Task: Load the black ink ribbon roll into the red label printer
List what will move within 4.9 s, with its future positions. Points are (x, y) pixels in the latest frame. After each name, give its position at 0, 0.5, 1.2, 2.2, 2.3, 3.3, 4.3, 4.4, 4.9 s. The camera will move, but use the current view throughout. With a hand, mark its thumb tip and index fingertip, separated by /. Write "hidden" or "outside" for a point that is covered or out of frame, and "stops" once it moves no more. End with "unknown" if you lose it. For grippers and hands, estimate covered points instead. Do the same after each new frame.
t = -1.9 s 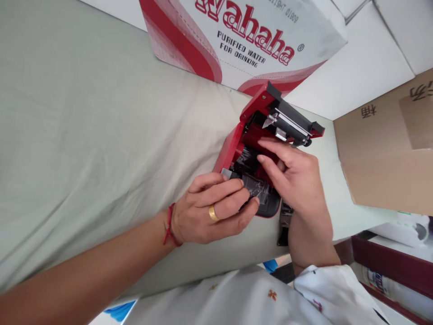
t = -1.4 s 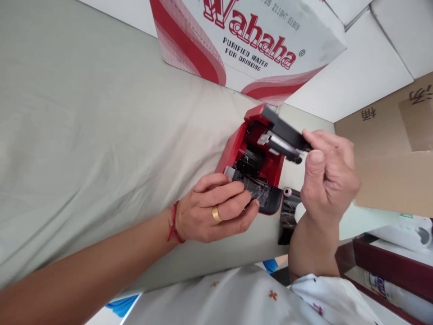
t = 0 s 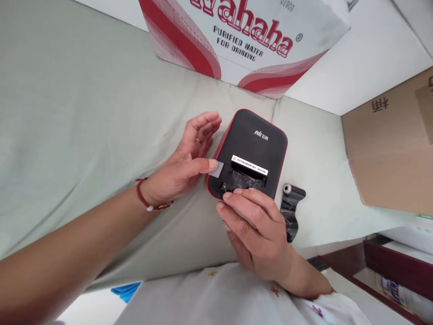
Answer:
black ribbon roll with wide core: (243, 153) (243, 153) (255, 147) (269, 213) stops
black ribbon roll with narrow core: (294, 191) (294, 191) (294, 191) (295, 190) (295, 190) (372, 264) (235, 154) (235, 154) hidden
left hand: (219, 168)/(221, 120) (223, 168)/(227, 132) (224, 168)/(228, 135) (226, 166)/(228, 136) (226, 166)/(228, 136) (222, 164)/(227, 136) (235, 203)/(249, 205) stops
right hand: (233, 220)/(215, 209) (263, 184)/(250, 170) (260, 155)/(256, 146) (293, 193)/(290, 184) (293, 194)/(290, 187) (337, 245)/(304, 215) (259, 146)/(250, 142) (305, 120)/(290, 113) (270, 174)/(262, 150)

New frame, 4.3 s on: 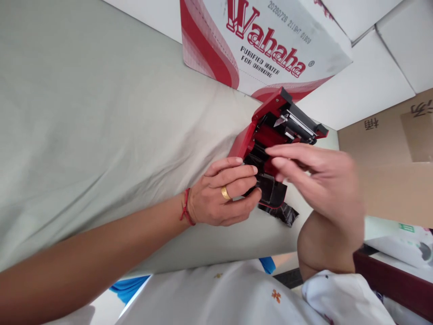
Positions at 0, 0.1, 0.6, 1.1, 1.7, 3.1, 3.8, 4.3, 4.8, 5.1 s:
black ribbon roll with wide core: (281, 209) (281, 209) (281, 209) (281, 209) (281, 209) (281, 209) (281, 209) (282, 203) (302, 168) (271, 151)
black ribbon roll with narrow core: (258, 157) (258, 157) hidden hidden hidden (262, 156) (321, 182) (299, 216) stops
left hand: (246, 201)/(261, 203) (247, 202)/(262, 204) (245, 199)/(260, 205) (239, 185)/(263, 156) (238, 170)/(242, 131) (239, 166)/(242, 138) stops
right hand: (277, 151)/(268, 147) (320, 132)/(306, 126) (284, 176)/(278, 155) (277, 178)/(264, 169) (252, 210)/(242, 192) (268, 159)/(263, 157) (310, 183)/(311, 179) (276, 202)/(259, 197) (291, 177)/(288, 158) (270, 157)/(267, 144)

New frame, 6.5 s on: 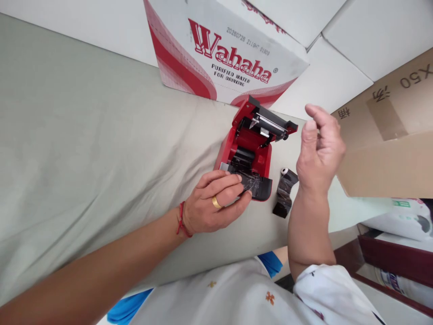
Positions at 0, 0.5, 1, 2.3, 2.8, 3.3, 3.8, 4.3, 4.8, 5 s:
red label printer with black lid: (252, 149) (250, 160) (248, 160) (250, 152) stops
black ribbon roll with wide core: (244, 157) (244, 157) (244, 157) (244, 157) (244, 157) (312, 169) (252, 211) stops
black ribbon roll with narrow core: (289, 176) (289, 176) (289, 176) (289, 176) (289, 176) (289, 176) (289, 176) (302, 179) (287, 180) (304, 176)
left hand: (242, 193)/(251, 199) (243, 191)/(250, 200) (238, 194)/(248, 199) (225, 168)/(225, 139) (225, 168)/(227, 142) stops
right hand: (307, 125)/(297, 113) (279, 179)/(272, 150) (264, 180)/(252, 170) (256, 186)/(244, 181) (248, 160)/(245, 159) (304, 176)/(302, 162) (297, 177)/(294, 171) (298, 183)/(295, 173) (284, 186)/(279, 172) (295, 183)/(293, 167)

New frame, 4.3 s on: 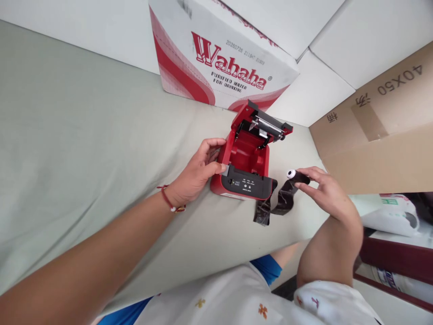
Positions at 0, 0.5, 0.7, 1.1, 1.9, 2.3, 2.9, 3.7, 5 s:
red label printer with black lid: (248, 153) (248, 154) (247, 154) (247, 157) (248, 157) (246, 162) (249, 163) (245, 163) (245, 159)
black ribbon roll with narrow core: (298, 177) (286, 177) (302, 170) (254, 153) (238, 162) (238, 162) hidden hidden (244, 160)
left hand: (227, 167)/(226, 145) (227, 167)/(226, 145) (227, 166)/(226, 145) (227, 165)/(227, 146) (243, 201)/(255, 199) (242, 200)/(254, 201) (227, 178)/(243, 156) (225, 167)/(220, 133) (226, 172)/(225, 148)
right hand: (295, 181)/(291, 173) (282, 184)/(277, 171) (293, 180)/(290, 165) (255, 160)/(247, 145) (258, 139)/(250, 136) (272, 149)/(259, 138) (263, 170)/(248, 164) (244, 201)/(233, 192) (251, 163)/(249, 159)

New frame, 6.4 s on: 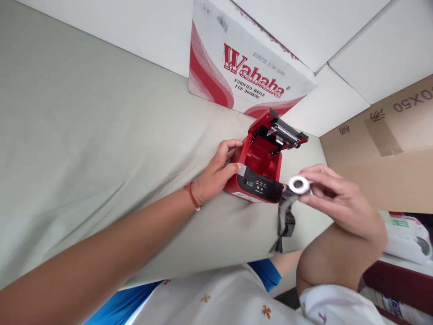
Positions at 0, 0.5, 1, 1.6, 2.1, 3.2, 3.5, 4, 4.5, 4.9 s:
black ribbon roll with wide core: (301, 187) (261, 157) (257, 163) (257, 163) (257, 163) (257, 163) (257, 163) (257, 161) (311, 185) (262, 218)
left hand: (241, 167)/(242, 147) (259, 205)/(268, 201) (260, 204)/(268, 202) (263, 207)/(270, 207) (261, 207)/(271, 204) (244, 169)/(237, 130) (244, 168)/(243, 141) (243, 168)/(245, 145) stops
right hand: (298, 198)/(292, 183) (263, 162)/(259, 157) (298, 139)/(290, 138) (279, 175)/(270, 163) (272, 176)/(263, 168) (259, 205)/(247, 194) (281, 180)/(271, 174) (261, 165)/(257, 161) (308, 189)/(304, 179) (290, 189)/(287, 182)

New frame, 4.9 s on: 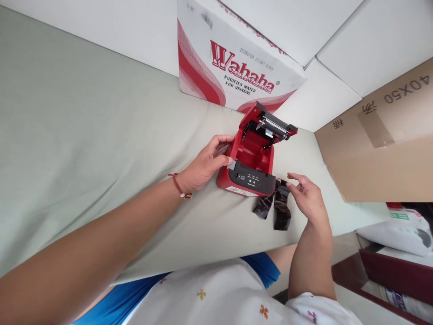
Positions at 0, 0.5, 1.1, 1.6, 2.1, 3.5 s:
black ribbon roll with narrow core: (285, 186) (312, 196) (257, 153) (256, 153) (247, 156) hidden
left hand: (234, 159)/(235, 141) (234, 160)/(235, 141) (235, 160)/(235, 142) (234, 160)/(235, 142) (238, 173)/(238, 153) (236, 171)/(249, 153)
right hand: (284, 183)/(283, 177) (306, 202)/(305, 192) (258, 157)/(252, 147) (252, 149)/(248, 142) (251, 189)/(244, 177) (263, 161)/(252, 158)

